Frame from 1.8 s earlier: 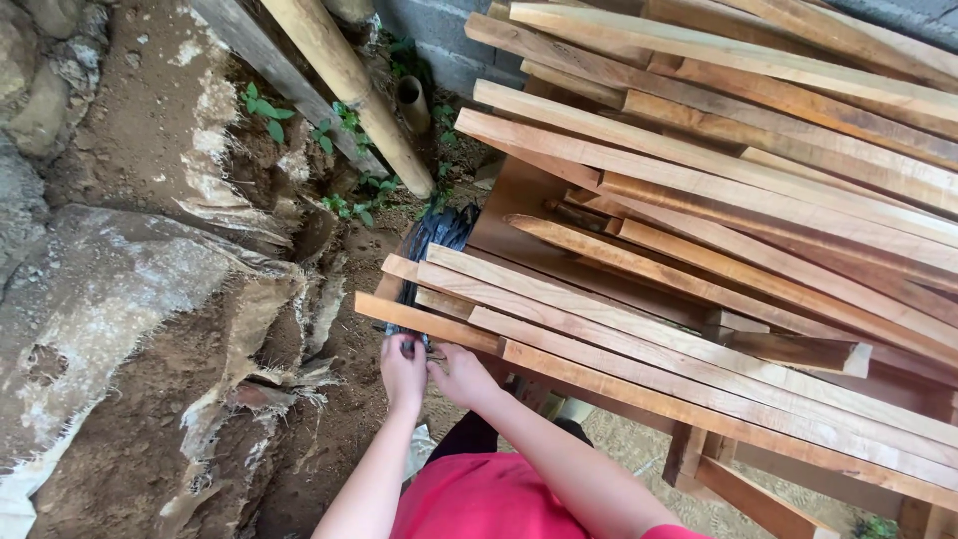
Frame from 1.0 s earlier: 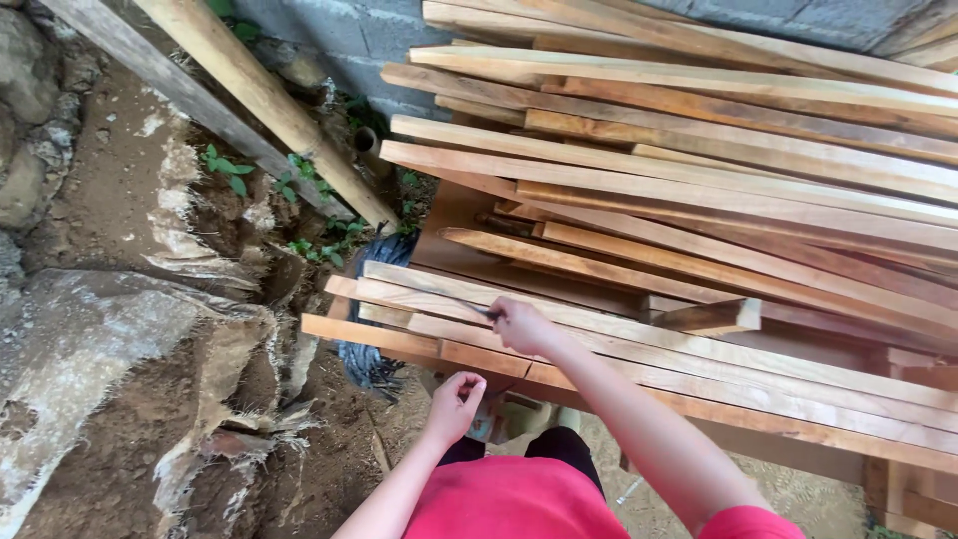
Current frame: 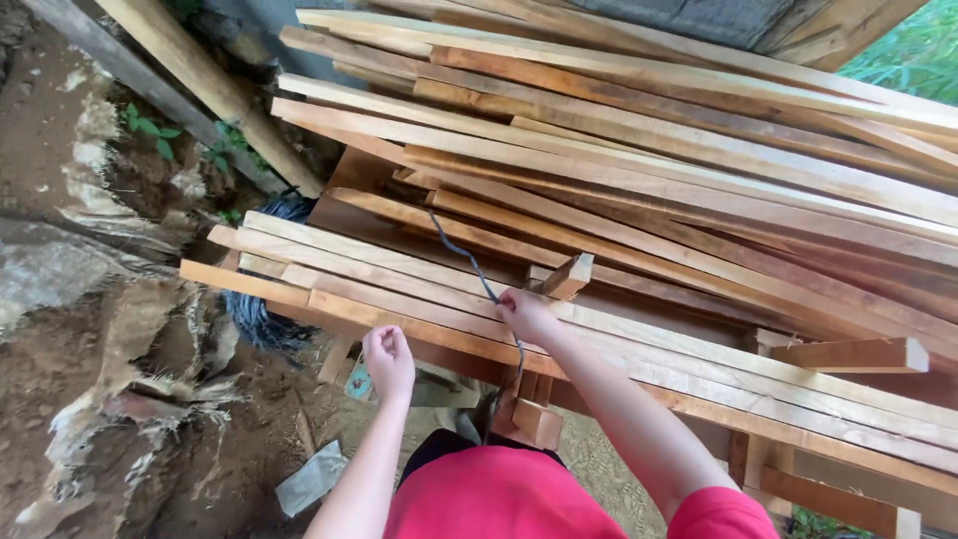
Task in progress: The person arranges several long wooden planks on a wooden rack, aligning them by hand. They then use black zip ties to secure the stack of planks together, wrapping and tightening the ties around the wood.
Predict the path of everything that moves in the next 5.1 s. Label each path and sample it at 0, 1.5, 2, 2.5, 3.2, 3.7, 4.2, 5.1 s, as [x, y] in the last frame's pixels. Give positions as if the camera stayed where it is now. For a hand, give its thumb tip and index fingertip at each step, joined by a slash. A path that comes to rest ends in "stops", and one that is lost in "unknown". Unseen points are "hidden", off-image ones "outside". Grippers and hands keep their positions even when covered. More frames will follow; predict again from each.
black plastic tie strip: [495, 299] [527, 322] [448, 368] [518, 307] [484, 276] [495, 270] [458, 265] [475, 296]
left hand: [400, 331]/[397, 330] [420, 330]/[436, 326] [439, 368]/[450, 362] [454, 386]/[464, 389] [490, 289]/[500, 294] [496, 307]/[506, 324] [483, 268]/[497, 283] [515, 246]/[519, 250]
right hand: [497, 312]/[500, 306] [463, 239]/[491, 265] [498, 273]/[499, 277] [493, 287]/[492, 284] [478, 280]/[467, 276] [495, 279]/[491, 285] [489, 304]/[489, 305] [495, 284]/[500, 284]

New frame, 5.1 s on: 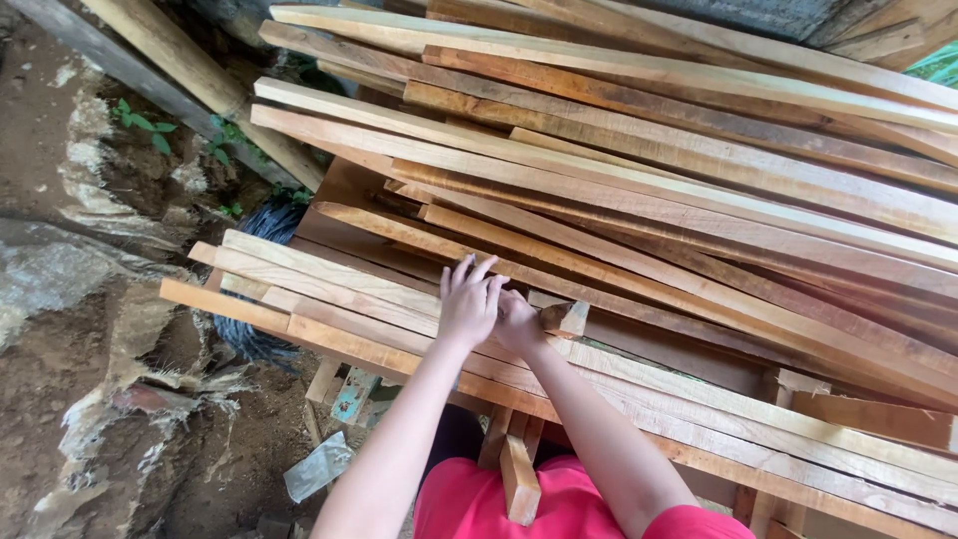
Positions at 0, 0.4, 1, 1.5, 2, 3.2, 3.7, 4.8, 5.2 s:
black plastic tie strip: [459, 328] [468, 340] [471, 338] [472, 334] [481, 311] [467, 310] [474, 289] [467, 342] [469, 336]
left hand: [500, 280]/[507, 281] [501, 273]/[497, 279] [475, 313]/[486, 296] [475, 312]/[471, 290] [474, 318]/[478, 293] [472, 313]/[475, 312] [487, 316]/[489, 315] [486, 296]/[485, 297] [482, 295]/[485, 295]
right hand: [482, 315]/[488, 314] [479, 311]/[483, 312] [485, 304]/[484, 318] [489, 300]/[486, 312] [487, 299]/[485, 311] [479, 318]/[476, 305] [476, 298]/[469, 298] [480, 310]/[475, 314] [477, 309]/[476, 317]

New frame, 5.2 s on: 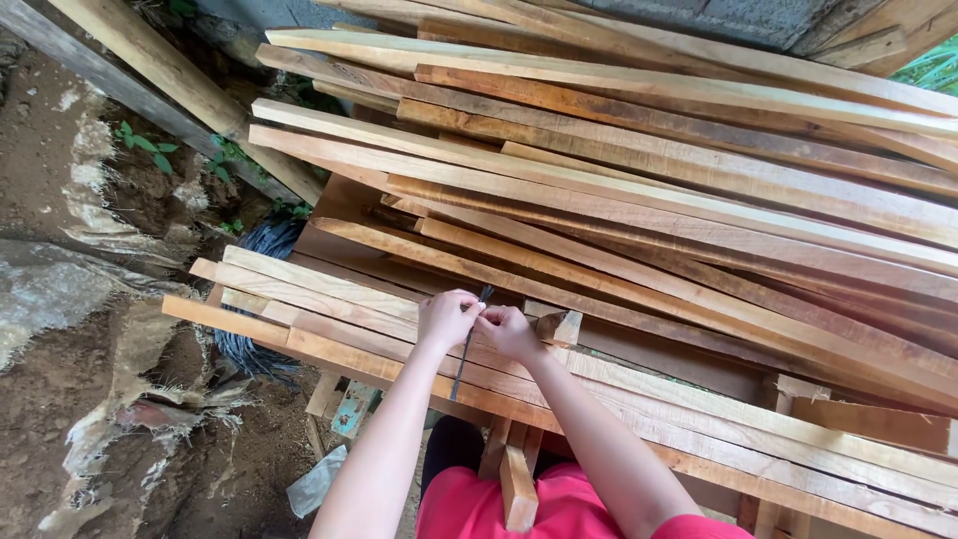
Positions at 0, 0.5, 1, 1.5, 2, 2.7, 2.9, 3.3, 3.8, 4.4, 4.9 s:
black plastic tie strip: [465, 349] [468, 343] [473, 333] [469, 324] [461, 350] [460, 352] [461, 352] [463, 354] [464, 352] [466, 350] [470, 330]
left hand: [478, 307]/[481, 308] [460, 324]/[460, 317] [476, 333]/[481, 324] [474, 323]/[472, 320] [478, 327]/[474, 322] [481, 323]/[474, 323] [481, 323]/[470, 324] [477, 323]/[473, 323] [479, 327]/[479, 324] [480, 322]/[472, 327] [474, 310]/[473, 307]
right hand: [474, 321]/[473, 329] [478, 314]/[475, 329] [480, 313]/[478, 329] [474, 324]/[479, 318] [484, 328]/[477, 330] [487, 329]/[490, 332] [482, 323]/[486, 327] [485, 328]/[482, 326] [484, 332]/[479, 323] [485, 328]/[487, 337] [485, 346]/[489, 357]

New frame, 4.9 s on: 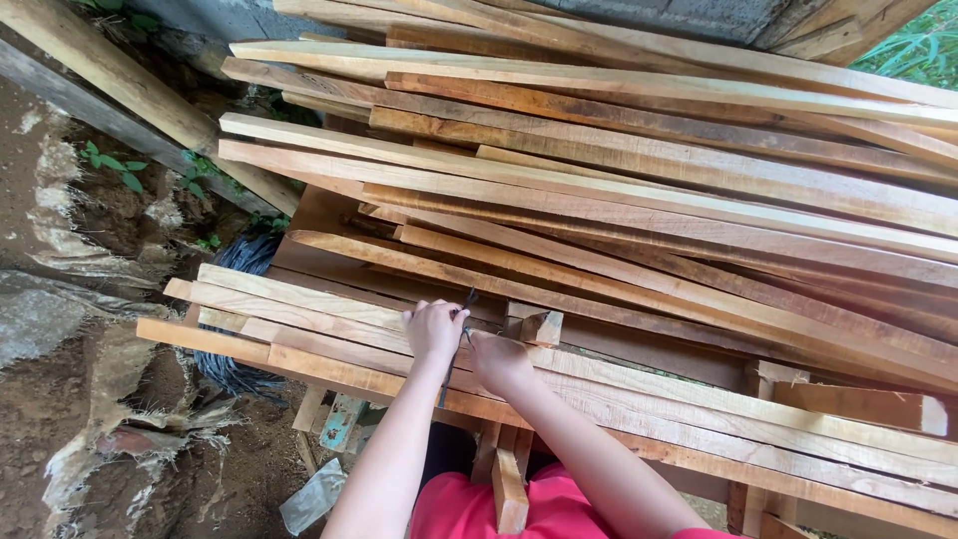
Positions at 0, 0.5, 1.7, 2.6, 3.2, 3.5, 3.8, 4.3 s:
black plastic tie strip: [460, 335] [453, 340] [462, 347] [460, 320] [466, 329] [457, 307] [469, 323] [470, 333]
left hand: [462, 315]/[461, 312] [467, 334]/[466, 336] [471, 344]/[477, 345] [461, 315]/[469, 328] [474, 335]/[472, 359] [462, 306]/[466, 333] [478, 326]/[473, 351] [477, 336]/[478, 357]
right hand: [475, 350]/[478, 361] [480, 311]/[480, 319] [483, 303]/[487, 314] [470, 305]/[473, 316] [472, 304]/[472, 311] [476, 311]/[478, 319] [474, 312]/[476, 321] [468, 301]/[476, 309]

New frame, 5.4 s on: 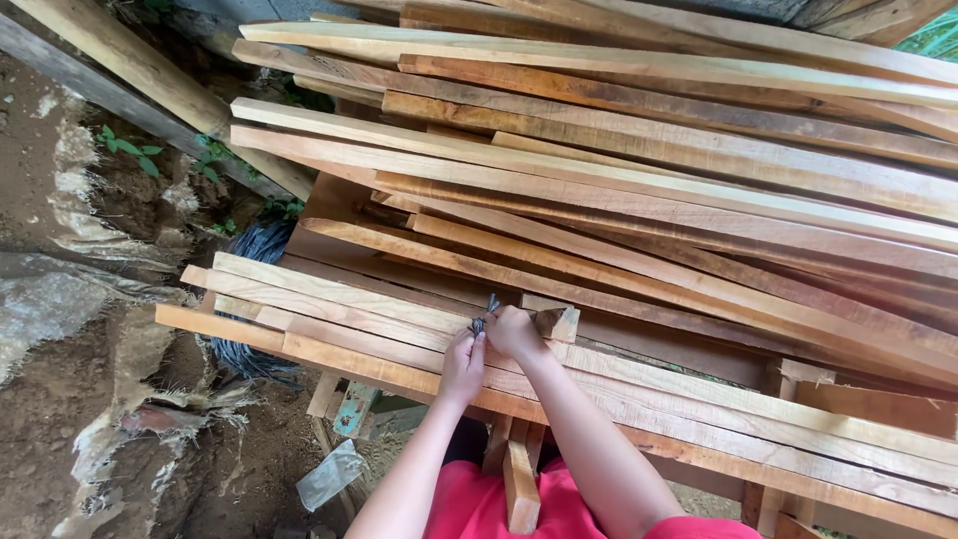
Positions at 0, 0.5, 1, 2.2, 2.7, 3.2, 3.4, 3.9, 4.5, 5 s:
black plastic tie strip: [479, 323] [476, 324] [474, 321] [472, 322] [468, 341] stops
left hand: [483, 332]/[485, 355] [482, 332]/[484, 353] [479, 330]/[481, 354] [478, 329]/[482, 352] [470, 293]/[470, 309] [485, 290]/[475, 310] [483, 292]/[474, 310] [475, 312]/[474, 318] [474, 320]/[471, 314] [469, 314]/[471, 315]
right hand: [490, 318]/[490, 326] [482, 315]/[488, 319] [485, 298]/[487, 304] [479, 309]/[481, 307] [477, 309]/[477, 309] [480, 311]/[481, 304] [479, 314]/[479, 317] [477, 313]/[472, 315] [482, 310]/[478, 314] [482, 319]/[478, 312]

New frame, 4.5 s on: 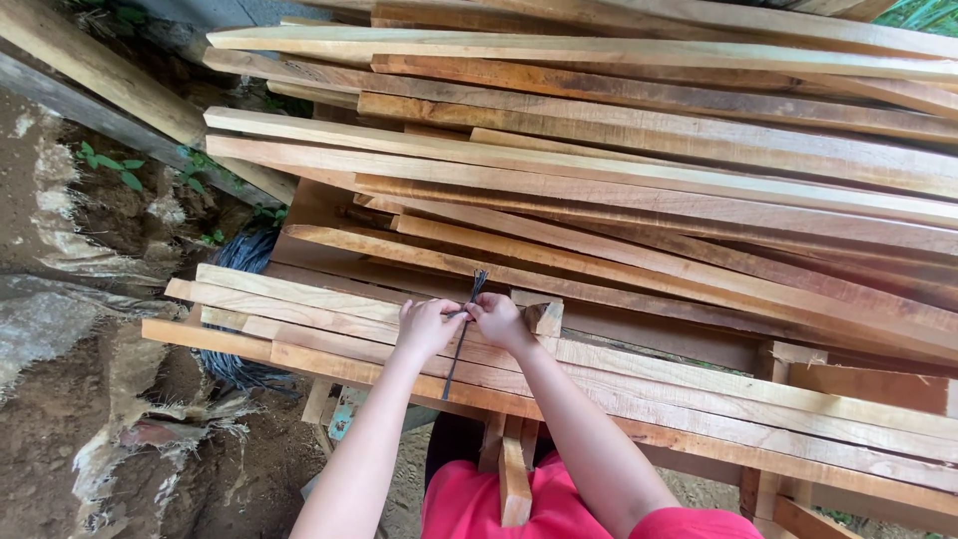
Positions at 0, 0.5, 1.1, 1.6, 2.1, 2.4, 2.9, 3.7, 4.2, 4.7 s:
left hand: [463, 319]/[460, 313] [458, 313]/[460, 314] [460, 316]/[461, 314] [462, 313]/[462, 314] [463, 311]/[463, 313] [462, 310]/[459, 313] [462, 301]/[461, 307] [459, 337]/[443, 307] [458, 345]/[444, 311] [295, 356]/[286, 338]
right hand: [470, 308]/[466, 312] [471, 317]/[466, 311] [471, 311]/[469, 312] [465, 334]/[475, 324] [470, 320]/[477, 319] [466, 325]/[476, 320] [472, 318]/[475, 315] [455, 375]/[473, 314] [464, 369]/[476, 313] [297, 384]/[306, 342]

